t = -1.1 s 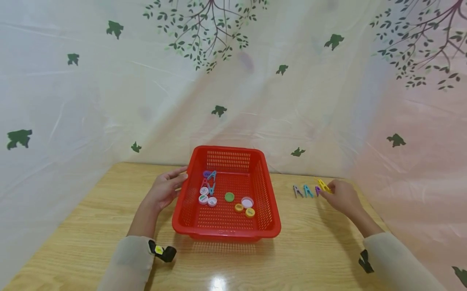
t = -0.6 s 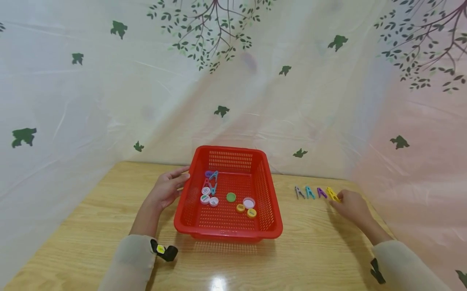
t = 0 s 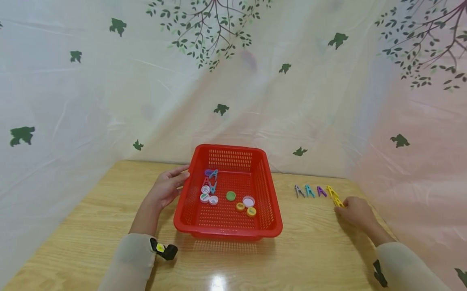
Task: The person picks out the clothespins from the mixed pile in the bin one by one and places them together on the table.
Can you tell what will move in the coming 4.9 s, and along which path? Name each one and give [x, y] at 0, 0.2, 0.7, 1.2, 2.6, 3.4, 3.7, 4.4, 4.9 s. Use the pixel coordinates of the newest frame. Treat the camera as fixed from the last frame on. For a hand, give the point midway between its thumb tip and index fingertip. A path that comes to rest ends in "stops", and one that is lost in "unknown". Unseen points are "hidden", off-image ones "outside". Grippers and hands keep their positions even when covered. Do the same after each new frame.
right hand: [341, 211] [339, 211] [341, 208] [339, 206] [324, 184] [287, 155] [275, 150] [246, 147] [226, 154]

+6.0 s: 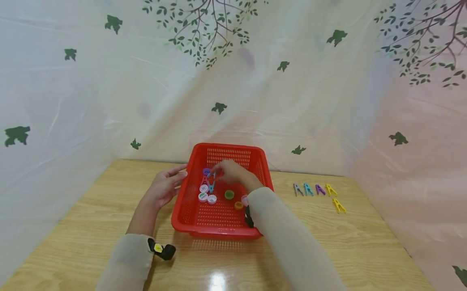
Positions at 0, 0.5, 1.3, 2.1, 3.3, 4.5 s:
light blue clothespin: [212, 187] [212, 187] [213, 189] [214, 191] [212, 183] [208, 169]
right hand: [214, 178] [214, 184] [214, 189] [216, 192] [213, 186] [210, 171]

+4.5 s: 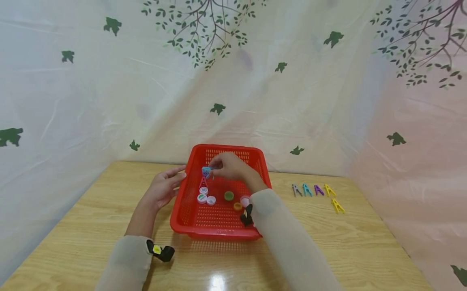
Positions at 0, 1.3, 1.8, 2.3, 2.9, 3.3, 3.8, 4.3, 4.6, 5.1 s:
light blue clothespin: [207, 170] [222, 145] [240, 142] [259, 149] [281, 164] [290, 175] [302, 191] [312, 199] [319, 199] [322, 202]
right hand: [209, 172] [222, 147] [241, 146] [261, 152] [281, 166] [291, 178] [305, 193] [313, 202] [320, 205] [323, 208]

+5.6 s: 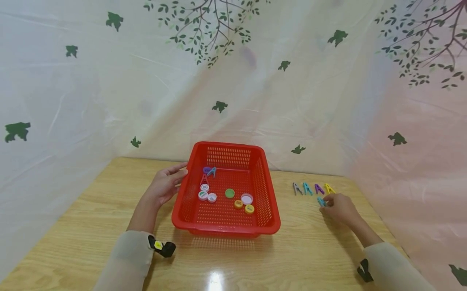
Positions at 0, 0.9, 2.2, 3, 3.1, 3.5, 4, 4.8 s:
right hand: [324, 205] [325, 205] [312, 181] [285, 159] [282, 157] [271, 147] [254, 140] [224, 148]

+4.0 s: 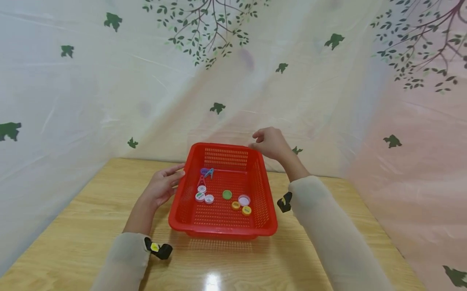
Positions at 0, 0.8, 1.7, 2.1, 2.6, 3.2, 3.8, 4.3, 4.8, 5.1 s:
right hand: [251, 141] [222, 149] [208, 170] [204, 175] [202, 179] [208, 182] [210, 178] [209, 182] stops

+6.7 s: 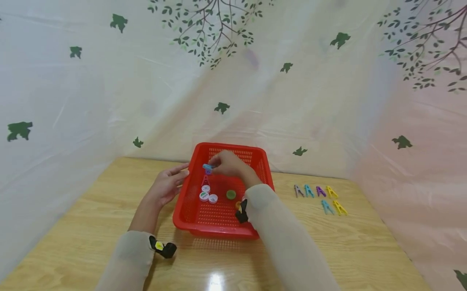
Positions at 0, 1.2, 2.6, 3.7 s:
light blue clothespin: [209, 167] [214, 153] [260, 153] [289, 169]
right hand: [209, 169] [215, 157] [260, 156] [289, 171]

